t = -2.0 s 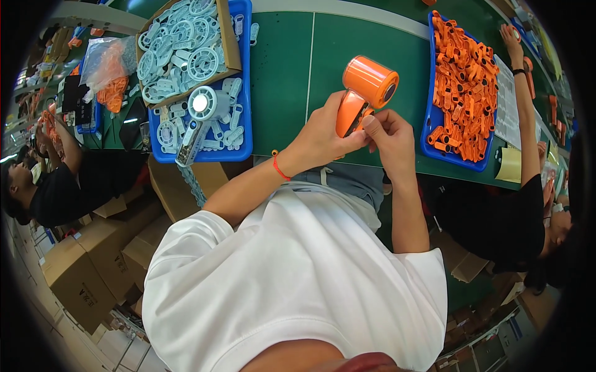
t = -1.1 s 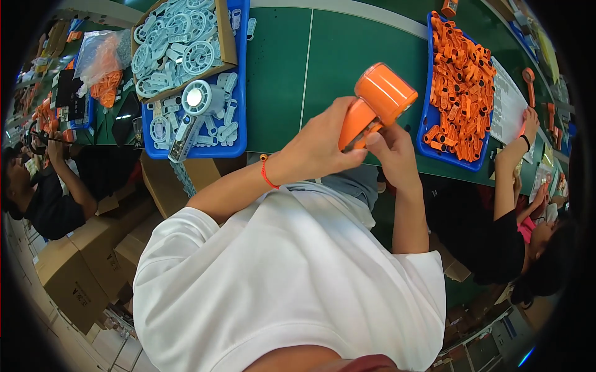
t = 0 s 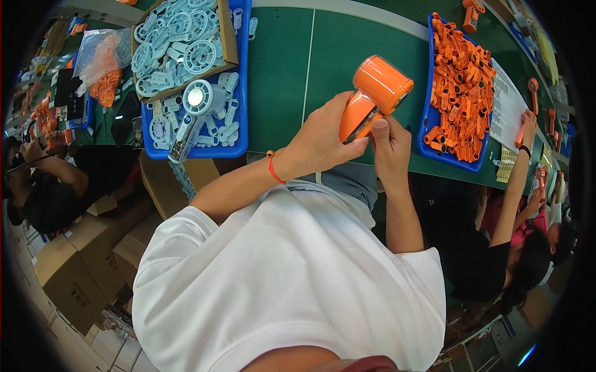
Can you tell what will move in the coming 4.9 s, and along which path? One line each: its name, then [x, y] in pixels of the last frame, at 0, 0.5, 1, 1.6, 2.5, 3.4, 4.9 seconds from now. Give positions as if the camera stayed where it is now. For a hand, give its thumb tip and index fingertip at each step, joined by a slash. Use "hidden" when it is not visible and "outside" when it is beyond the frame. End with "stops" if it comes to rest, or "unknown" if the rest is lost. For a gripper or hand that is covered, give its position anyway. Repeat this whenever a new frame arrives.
orange handheld fan: [373, 97] [382, 101] [387, 134] [340, 115] [343, 96] outside outside
orange handheld fan: hidden hidden hidden hidden hidden outside [361, 88]
small orange handle cover: [369, 126] [374, 127] hidden hidden [359, 118] outside hidden
small orange handle cover: hidden hidden hidden hidden hidden [455, 102] [365, 117]
left hand: [362, 140]/[356, 95] [370, 147]/[364, 107] [326, 121]/[329, 106] [336, 135]/[340, 105] [348, 118]/[310, 64] outside [364, 140]/[344, 84]
right hand: [374, 118]/[366, 122] [378, 132]/[371, 102] [359, 114]/[366, 106] [349, 130]/[352, 91] [356, 128]/[369, 99] [454, 112]/[458, 94] [363, 118]/[369, 108]

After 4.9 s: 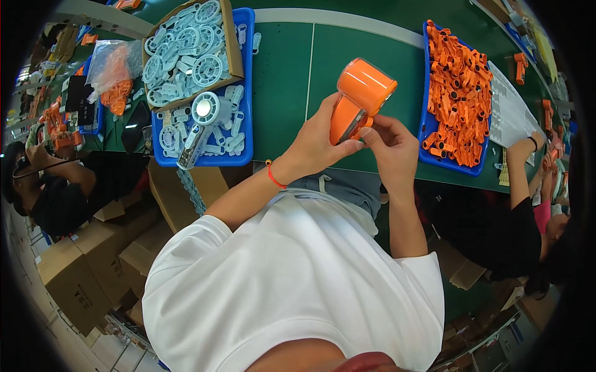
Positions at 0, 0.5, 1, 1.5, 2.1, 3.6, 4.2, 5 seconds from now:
orange handheld fan: [359, 99] [373, 104] [390, 124] [323, 107] [341, 122] [338, 120] [351, 32] outside
small orange handle cover: [364, 126] [367, 130] hidden hidden hidden hidden [348, 65] hidden
left hand: [363, 148]/[344, 95] [363, 148]/[355, 114] [347, 136]/[341, 95] [362, 177]/[372, 169] [341, 133]/[347, 111] [352, 132]/[352, 105] [360, 75]/[352, 67] outside
right hand: [362, 127]/[367, 118] [371, 126]/[368, 111] [358, 121]/[366, 104] [338, 122]/[344, 89] [356, 136]/[359, 109] [353, 134]/[355, 107] [392, 111]/[401, 88] [450, 114]/[454, 115]

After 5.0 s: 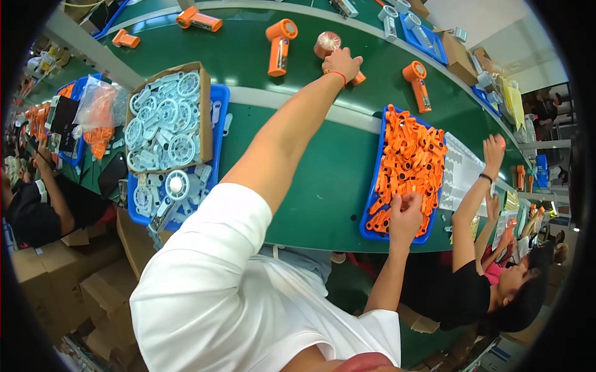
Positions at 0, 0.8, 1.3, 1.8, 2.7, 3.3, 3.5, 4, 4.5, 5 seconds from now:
orange handheld fan: [337, 55] [274, 208] [264, 211] [268, 214] [281, 212] [308, 242] [317, 246] [278, 221] [281, 224] [283, 149]
small orange handle cover: [406, 201] [324, 214] [326, 212] [298, 219] [297, 215] hidden hidden hidden hidden [293, 150]
left hand: [358, 59]/[346, 56] [285, 215]/[285, 191] [280, 214]/[280, 194] [282, 219]/[282, 186] [295, 229]/[289, 196] [288, 224]/[273, 186] [274, 228]/[278, 220] [291, 215]/[296, 193] [294, 214]/[301, 193] [303, 162]/[296, 139]
right hand: [399, 194]/[404, 193] [323, 212]/[324, 200] [336, 215]/[335, 204] [297, 219]/[300, 203] [294, 214]/[303, 206] [302, 217]/[316, 196] [310, 209]/[324, 204] [305, 213]/[308, 182] [308, 214]/[307, 192] [344, 197]/[349, 178]

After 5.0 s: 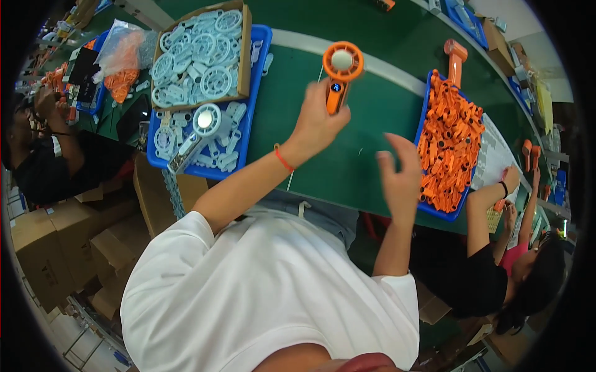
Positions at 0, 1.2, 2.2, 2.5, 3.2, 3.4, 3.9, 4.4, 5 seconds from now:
orange handheld fan: [340, 74] [352, 47] stops
orange handheld fan: hidden outside [331, 127] [331, 135] [337, 135] [328, 137] [339, 138] [338, 138] [346, 143]
small orange handle cover: hidden hidden [345, 169] [340, 174] [332, 174] [353, 182] [337, 166] [338, 165] [342, 167]
left hand: [345, 110]/[338, 86] [389, 13]/outside [335, 173]/[330, 133] [334, 184]/[320, 127] [334, 190]/[324, 135] [331, 184]/[326, 143] [339, 189]/[323, 131] [338, 183]/[322, 133] [338, 181]/[330, 142]
right hand: [384, 153]/[391, 134] [435, 160]/[438, 161] [349, 170]/[351, 149] [345, 172]/[346, 160] [334, 175]/[335, 165] [358, 175]/[355, 165] [336, 165]/[343, 155] [339, 163]/[345, 158] [342, 165]/[344, 161]

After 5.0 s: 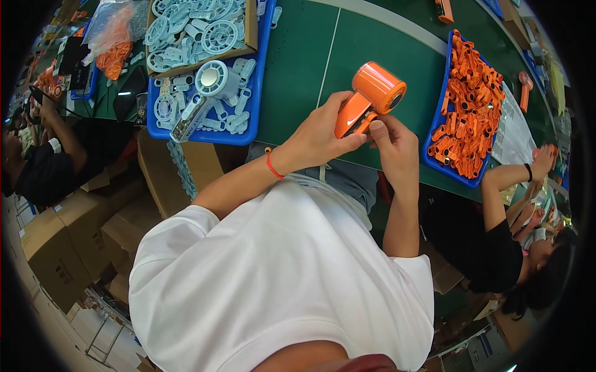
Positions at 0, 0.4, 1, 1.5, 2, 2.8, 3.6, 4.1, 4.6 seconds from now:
orange handheld fan: [371, 99] [385, 110] [421, 131] [388, 153] [362, 113] [372, 119] [386, 101] outside [481, 28]
orange handheld fan: outside outside outside outside outside [334, 28] stops
small orange handle cover: [366, 124] [377, 132] hidden hidden hidden hidden [383, 125] hidden hidden
left hand: [364, 138]/[353, 97] [369, 150]/[366, 104] [349, 86]/[350, 68] [457, 12]/outside [384, 18]/outside [362, 129]/[373, 106] [376, 132]/[359, 83] outside outside
right hand: [368, 121]/[367, 118] [381, 138]/[368, 99] [385, 115]/[394, 108] [356, 144]/[367, 133] [369, 143]/[378, 106] [371, 134]/[383, 109] [379, 133]/[379, 113] [433, 130]/[442, 125] [450, 128]/[457, 117]

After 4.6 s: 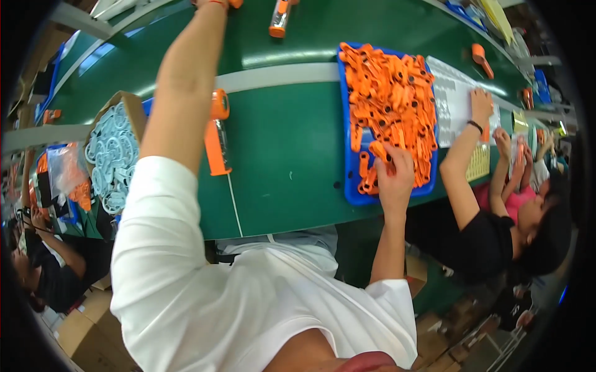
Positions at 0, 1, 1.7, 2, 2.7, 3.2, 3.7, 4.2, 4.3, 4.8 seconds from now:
orange handheld fan: [233, 4] [242, 184] [248, 180] [260, 186] [264, 182] [274, 183] [274, 185] [277, 191] stops
small orange handle cover: [381, 153] [302, 175] [296, 178] stops
small orange handle cover: hidden hidden [324, 178] [299, 204] [284, 197] [289, 200] [289, 196] [285, 207] stops
left hand: outside [254, 206]/[251, 176] [256, 209]/[255, 177] [268, 210]/[274, 176] [284, 219]/[266, 168] [290, 217]/[272, 173] [284, 216]/[271, 176] [281, 223]/[273, 185] [281, 223]/[273, 184] [285, 218]/[275, 179]
right hand: [381, 159]/[386, 145] [317, 170]/[321, 156] [329, 180]/[332, 176] [289, 216]/[290, 196] [279, 201]/[287, 189] [286, 199]/[292, 192] [283, 199]/[291, 196] [282, 210]/[282, 188] [283, 211]/[282, 188] [270, 209]/[277, 168]

